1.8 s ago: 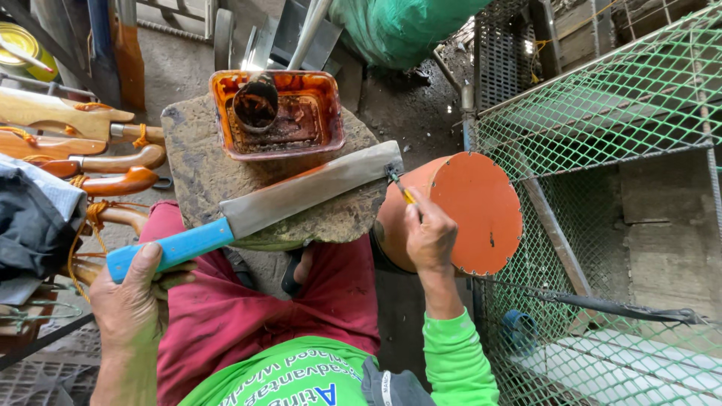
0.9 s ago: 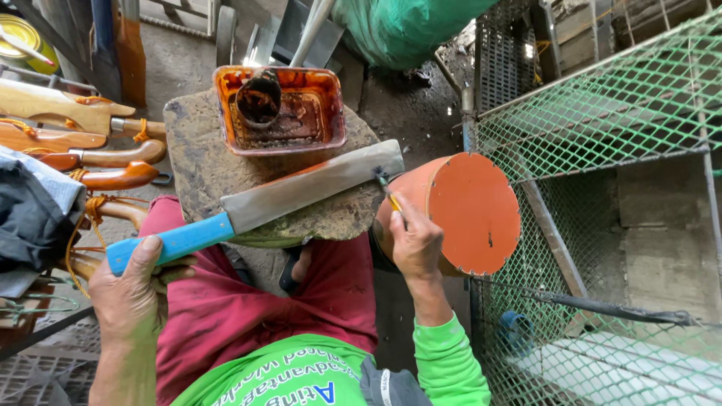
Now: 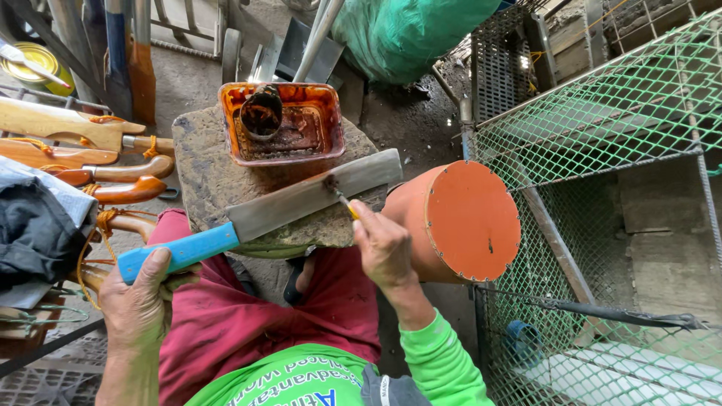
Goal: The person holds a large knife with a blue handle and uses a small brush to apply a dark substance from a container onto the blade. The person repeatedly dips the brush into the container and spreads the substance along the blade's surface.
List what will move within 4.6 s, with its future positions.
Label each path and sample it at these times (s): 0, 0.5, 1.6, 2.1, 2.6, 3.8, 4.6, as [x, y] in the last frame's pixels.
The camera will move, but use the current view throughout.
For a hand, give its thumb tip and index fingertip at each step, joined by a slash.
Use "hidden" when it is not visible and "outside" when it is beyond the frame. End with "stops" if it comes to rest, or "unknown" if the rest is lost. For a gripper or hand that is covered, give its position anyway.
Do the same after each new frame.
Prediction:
small brush with yellow and green handle: [349, 206] [331, 203] [394, 185] [403, 190] [405, 193] [411, 202] [424, 199]
right hand: [361, 223]/[358, 201] [343, 219]/[340, 197] [402, 195]/[401, 174] [405, 193]/[405, 173] [407, 199]/[405, 179] [419, 208]/[418, 190] [431, 213]/[429, 196]

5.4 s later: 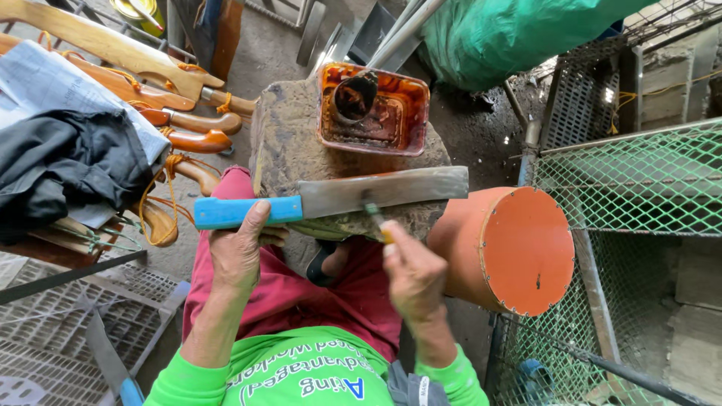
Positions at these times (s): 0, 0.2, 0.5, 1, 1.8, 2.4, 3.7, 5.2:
small brush with yellow and green handle: [382, 228] [378, 228] [344, 238] [376, 235] [333, 242] [320, 218] [475, 193] [396, 232]
right hand: [392, 246]/[391, 225] [388, 246]/[385, 224] [358, 259]/[355, 235] [387, 252]/[387, 229] [346, 255]/[340, 232] [332, 234]/[325, 209] [472, 201]/[476, 184] [412, 249]/[413, 226]

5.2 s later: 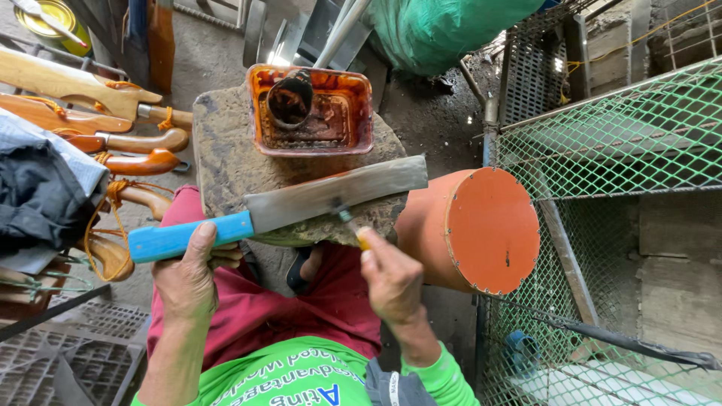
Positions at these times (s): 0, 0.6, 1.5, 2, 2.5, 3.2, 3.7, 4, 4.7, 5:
large knife with blue handle: [279, 208] [278, 206] [272, 207] [270, 208] [276, 206] [283, 204] [275, 209] [278, 208] [310, 225] [310, 224]
small brush with yellow and green handle: [358, 235] [357, 232] [431, 213] [432, 202] [376, 207] [278, 230] [418, 214] [394, 211] [403, 256] [352, 243]
left hand: [208, 227]/[215, 225] [206, 226]/[212, 226] [201, 228]/[207, 227] [201, 230]/[207, 230] [204, 228]/[211, 228] [215, 236]/[233, 251] [221, 252]/[208, 223] [215, 249]/[212, 214] [235, 292]/[221, 260] [237, 293]/[224, 264]
right hand: [376, 249]/[374, 226] [369, 249]/[367, 228] [438, 224]/[439, 205] [437, 216]/[438, 198] [384, 219]/[384, 197] [293, 244]/[282, 219] [425, 224]/[425, 205] [404, 224]/[402, 204] [417, 282]/[414, 259] [365, 263]/[364, 236]

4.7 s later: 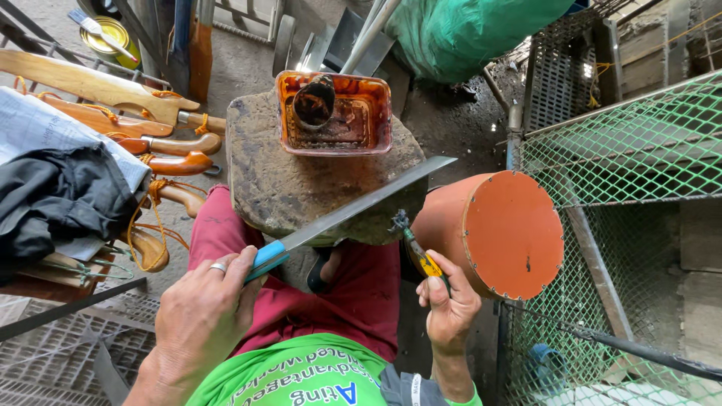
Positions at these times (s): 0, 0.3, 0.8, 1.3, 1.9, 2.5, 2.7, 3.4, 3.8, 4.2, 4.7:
large knife with blue handle: [333, 218] [332, 218] [333, 217] [328, 217] [334, 219] [327, 218] [328, 216] [327, 217] [328, 218] [321, 230] [309, 225]
small brush with yellow and green handle: [421, 253] [372, 237] [347, 250] [316, 271] [410, 216] [462, 182] [442, 191] [460, 186] [478, 183] [438, 226] [395, 224]
left hand: [261, 278]/[250, 247] [263, 279]/[252, 251] [264, 280]/[250, 250] [262, 281]/[247, 252] [262, 283]/[252, 252] [262, 279]/[248, 250] [260, 278]/[247, 247] [257, 279]/[246, 249] [259, 278]/[246, 249] [259, 280]/[247, 261] [246, 271]/[231, 251]
right hand: [434, 278]/[431, 256] [384, 256]/[383, 231] [368, 271]/[358, 240] [339, 293]/[327, 265] [422, 236]/[419, 214] [464, 200]/[465, 178] [457, 204]/[458, 182] [469, 199]/[469, 177] [480, 199]/[480, 179] [444, 240]/[443, 229] [402, 233]/[402, 216]

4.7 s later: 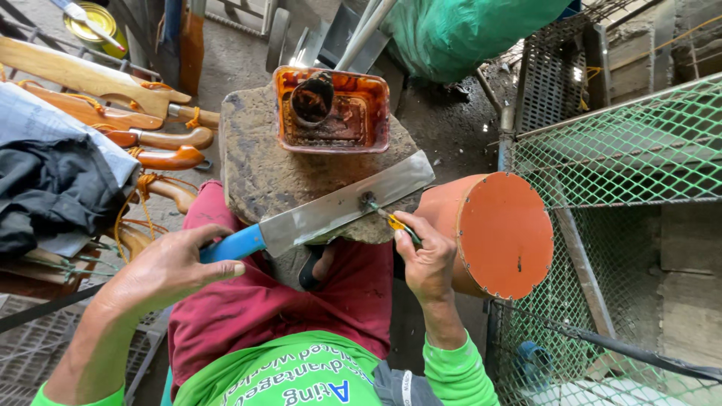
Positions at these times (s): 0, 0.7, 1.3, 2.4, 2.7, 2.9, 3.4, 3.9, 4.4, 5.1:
large knife with blue handle: [307, 222] [296, 224] [311, 209] [316, 206] stops
small brush with yellow and green handle: [394, 222] [316, 256] [410, 194] [317, 225] [315, 238] [373, 225] [372, 252] [370, 234] [342, 224] [327, 215]
left hand: [244, 267]/[227, 247] [172, 263]/[197, 245] [208, 214]/[219, 213] [234, 208]/[236, 202] [231, 211]/[234, 204] [230, 211]/[233, 204] [230, 211]/[231, 207] [225, 211]/[227, 205] [228, 209]/[230, 202] [233, 215]/[234, 205]
right hand: [401, 231]/[401, 214] [332, 256]/[326, 239] [415, 199]/[410, 186] [326, 227]/[323, 211] [323, 244]/[320, 228] [370, 230]/[367, 216] [378, 259]/[372, 245] [375, 239]/[370, 226] [347, 233]/[345, 215] [331, 221]/[328, 204]

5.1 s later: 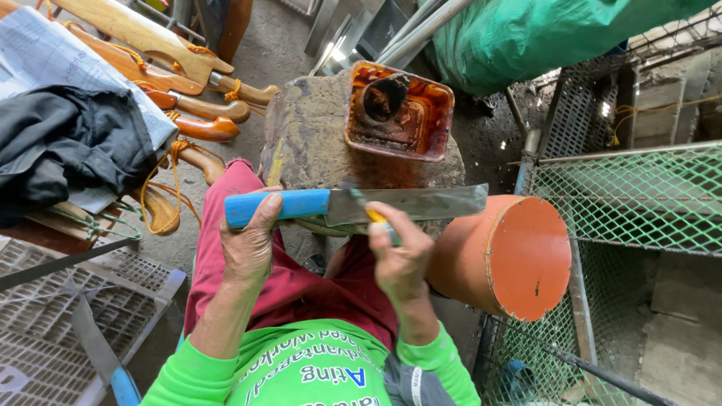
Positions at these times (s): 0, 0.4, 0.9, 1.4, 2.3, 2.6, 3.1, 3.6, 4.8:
small brush with yellow and green handle: [373, 214] [413, 225] [460, 222] [499, 204] [506, 218] [519, 227] [504, 230] [505, 232] [482, 230]
right hand: [377, 221]/[375, 204] [420, 233]/[419, 217] [466, 229]/[466, 215] [499, 213]/[498, 202] [508, 222]/[502, 211] [527, 224]/[519, 216] [507, 238]/[500, 229] [512, 236]/[506, 227] [486, 237]/[479, 222]

